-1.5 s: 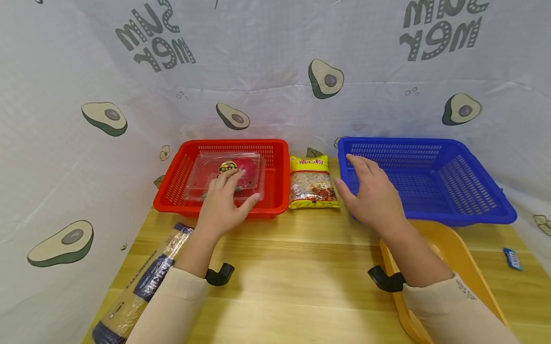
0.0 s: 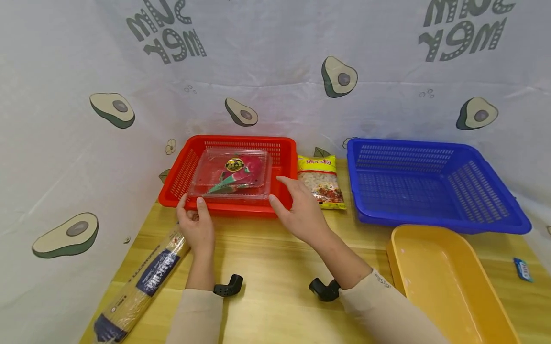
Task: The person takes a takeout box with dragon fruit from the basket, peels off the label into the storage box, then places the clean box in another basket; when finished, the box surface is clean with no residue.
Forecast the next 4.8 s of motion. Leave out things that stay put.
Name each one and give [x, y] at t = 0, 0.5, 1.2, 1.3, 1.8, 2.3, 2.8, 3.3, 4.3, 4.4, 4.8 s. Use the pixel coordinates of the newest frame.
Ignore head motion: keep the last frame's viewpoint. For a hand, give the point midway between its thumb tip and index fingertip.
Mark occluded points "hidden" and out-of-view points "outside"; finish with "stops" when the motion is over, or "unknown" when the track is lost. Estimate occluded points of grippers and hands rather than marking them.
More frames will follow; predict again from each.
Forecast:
clear plastic takeout box with dragon fruit: [231, 173] [231, 173] [231, 173] [231, 173] [231, 173] [231, 174] [232, 172] [234, 170] [249, 164] [252, 164] [268, 176]
round black and gold label sticker: [234, 164] [234, 164] [234, 164] [234, 164] [234, 165] [234, 164] [235, 164] [235, 162] [256, 150] [261, 151] [281, 164]
right hand: [282, 188] [268, 173] [264, 163] [264, 163] [265, 167] [267, 169] [265, 169] [267, 165] [297, 163] [303, 166] [328, 183]

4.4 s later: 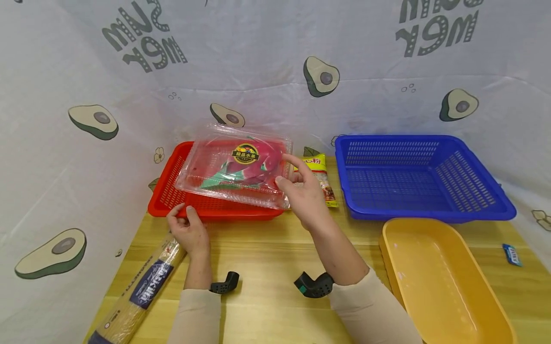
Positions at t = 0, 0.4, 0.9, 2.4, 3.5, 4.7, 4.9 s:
clear plastic takeout box with dragon fruit: [237, 167] [254, 178] [276, 203] [309, 263] [309, 267] stops
round black and gold label sticker: [245, 154] [266, 166] [288, 194] [313, 252] stops
left hand: [194, 205] [194, 205] [194, 206] [194, 205] [195, 206] [264, 241] [276, 244]
right hand: [290, 166] [315, 182] [341, 210] [368, 262] [364, 269] [341, 233] [327, 235]

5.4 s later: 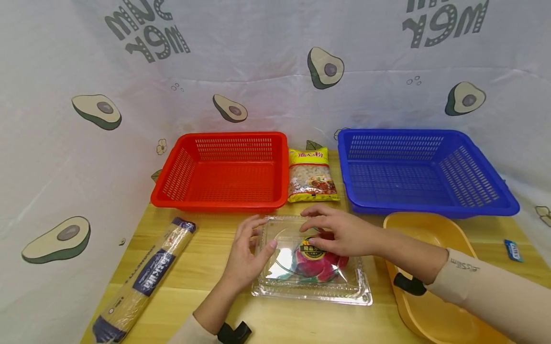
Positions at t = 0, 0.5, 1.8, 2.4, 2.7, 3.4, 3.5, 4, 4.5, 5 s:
round black and gold label sticker: [313, 249] [313, 249] [313, 249] [314, 250] [315, 250] [316, 249] [316, 249] [317, 248] [318, 248] [323, 235]
right hand: [316, 240] [315, 244] [316, 242] [320, 243] [323, 242] [324, 240] [324, 240] [325, 239] [326, 238] [327, 228]

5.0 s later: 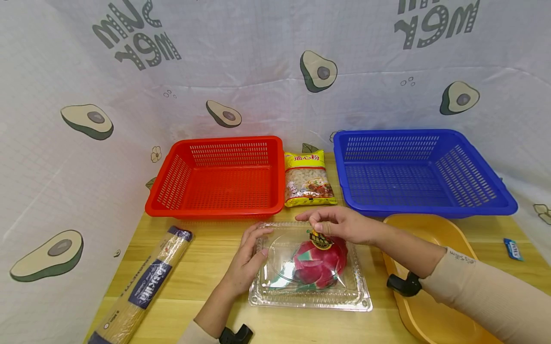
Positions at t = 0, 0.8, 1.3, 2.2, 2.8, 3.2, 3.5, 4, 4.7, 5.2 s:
round black and gold label sticker: [321, 240] [340, 228] [394, 241] [405, 257] stops
left hand: [280, 242] [279, 244] [279, 244] [279, 245] [279, 245] [279, 244] [279, 241] [277, 236] [274, 240] [275, 229]
right hand: [324, 233] [357, 222] [413, 237] [426, 255] [442, 222] [446, 208] [438, 213] stops

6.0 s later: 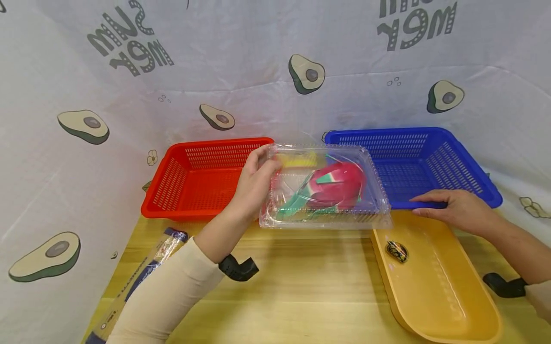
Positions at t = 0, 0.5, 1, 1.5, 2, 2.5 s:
clear plastic takeout box with dragon fruit: [324, 186] [350, 166] [368, 164] [371, 172] [387, 175] [386, 174]
left hand: [286, 153] [316, 128] [344, 122] [371, 128] [361, 149] [347, 166]

